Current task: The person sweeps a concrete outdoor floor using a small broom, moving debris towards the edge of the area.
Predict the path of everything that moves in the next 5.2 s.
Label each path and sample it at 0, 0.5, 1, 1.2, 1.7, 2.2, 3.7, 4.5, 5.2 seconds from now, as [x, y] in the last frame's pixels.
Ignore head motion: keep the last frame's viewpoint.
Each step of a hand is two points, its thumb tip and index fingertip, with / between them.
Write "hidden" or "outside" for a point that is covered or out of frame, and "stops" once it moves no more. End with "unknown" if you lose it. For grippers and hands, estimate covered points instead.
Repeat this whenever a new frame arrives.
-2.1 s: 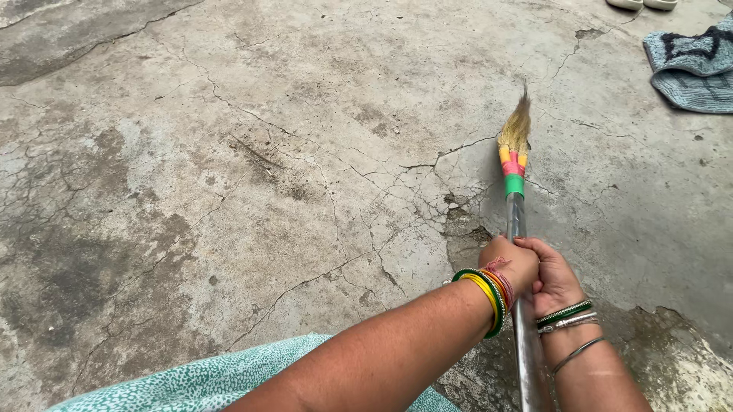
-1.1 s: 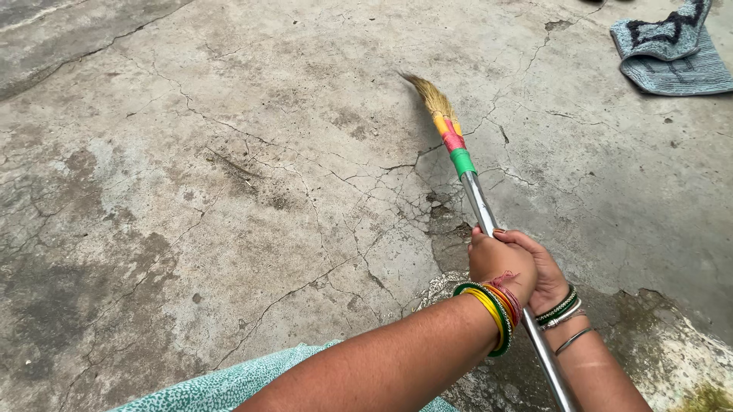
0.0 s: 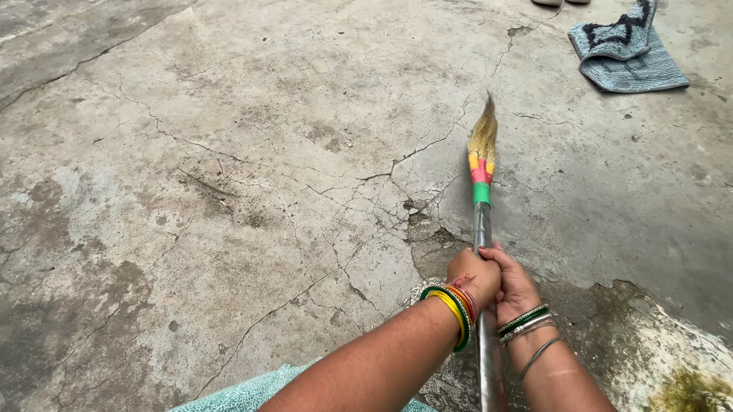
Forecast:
grass broom with metal handle: [482, 211] [504, 246] [511, 184] [537, 220] [541, 191] [679, 281] [713, 266] [617, 244] [676, 295]
left hand: [490, 259]/[484, 262] [497, 284]/[488, 288] [513, 255]/[496, 246] [518, 263]/[510, 265] [552, 257]/[541, 257] [666, 306]/[655, 287] [724, 312]/[694, 312] [607, 296]/[584, 276] [671, 355]/[643, 328]
right hand: [484, 248]/[477, 241] [486, 272]/[483, 272] [506, 242]/[497, 236] [511, 249]/[501, 250] [541, 242]/[521, 243] [677, 275]/[651, 274] [703, 286]/[682, 292] [600, 254]/[575, 256] [657, 288]/[634, 292]

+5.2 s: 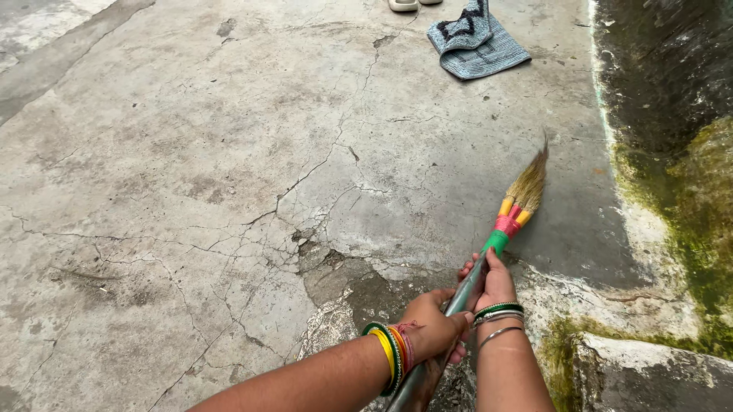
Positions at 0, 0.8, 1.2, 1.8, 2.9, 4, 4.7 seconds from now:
grass broom with metal handle: [490, 255] [474, 265] [492, 263] [515, 215] [422, 215] [375, 242] [378, 244]
left hand: [470, 318]/[460, 297] [468, 337]/[452, 310] [478, 321]/[466, 300] [510, 258]/[493, 236] [420, 260]/[406, 245] [378, 280]/[370, 271] [377, 287]/[372, 284]
right hand: [490, 248]/[475, 257] [479, 258]/[463, 265] [496, 267]/[467, 270] [509, 229]/[482, 225] [429, 235]/[411, 238] [371, 252]/[354, 260] [380, 259]/[366, 267]

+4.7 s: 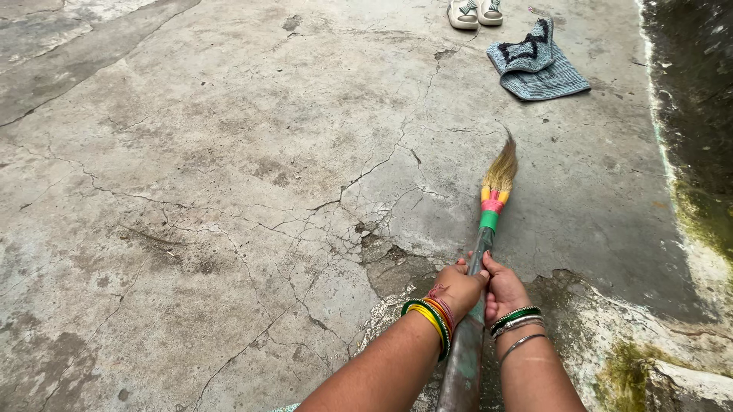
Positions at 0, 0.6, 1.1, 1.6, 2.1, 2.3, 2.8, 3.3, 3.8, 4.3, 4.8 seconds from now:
grass broom with metal handle: [487, 235] [498, 229] [456, 206] [450, 224] [463, 225] [444, 222] [453, 225] [448, 209] [370, 194] [391, 192] [389, 189]
left hand: [488, 275]/[475, 273] [496, 267]/[485, 268] [483, 253]/[467, 252] [465, 265]/[465, 270] [468, 265]/[458, 272] [455, 261]/[457, 270] [460, 268]/[453, 274] [455, 260]/[438, 246] [403, 232]/[379, 225] [404, 232]/[387, 227] [406, 233]/[386, 227]
right hand: [484, 251]/[468, 257] [483, 245]/[473, 248] [471, 237]/[453, 240] [457, 252]/[440, 258] [460, 250]/[443, 256] [450, 250]/[434, 258] [453, 247]/[437, 254] [460, 234]/[436, 238] [410, 224]/[391, 234] [409, 229]/[395, 239] [414, 229]/[399, 239]

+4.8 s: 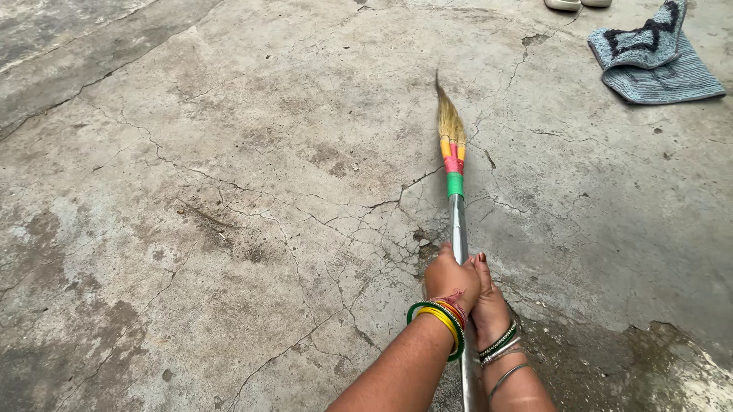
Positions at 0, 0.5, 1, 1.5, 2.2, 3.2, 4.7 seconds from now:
grass broom with metal handle: [456, 201] [416, 203] [435, 220] [553, 247] [487, 259] outside outside
left hand: [471, 258]/[446, 245] [442, 254]/[427, 255] [475, 273]/[461, 273] [543, 309]/[542, 307] [484, 332]/[475, 325] outside outside
right hand: [481, 256]/[461, 262] [454, 252]/[432, 257] [487, 270]/[461, 277] [550, 271]/[521, 284] [472, 278]/[445, 287] outside [481, 336]/[458, 345]

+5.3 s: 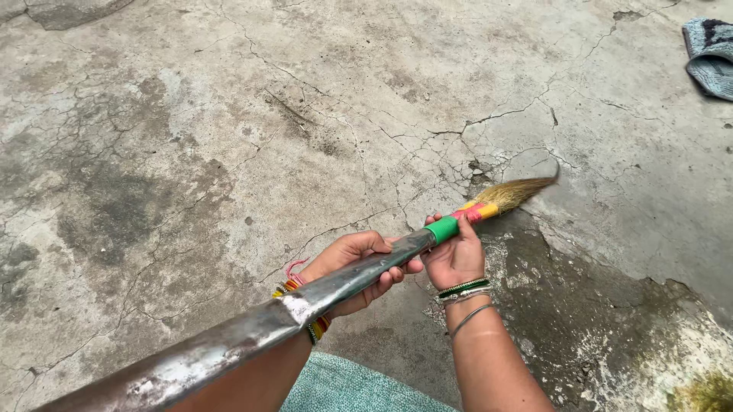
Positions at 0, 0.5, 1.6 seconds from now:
grass broom with metal handle: [421, 239] [417, 239] [448, 237]
left hand: [388, 244]/[419, 248] [396, 245]/[414, 254] [438, 265]/[445, 252]
right hand: [470, 218]/[448, 221] [456, 218]/[428, 220] [476, 220]/[452, 227]

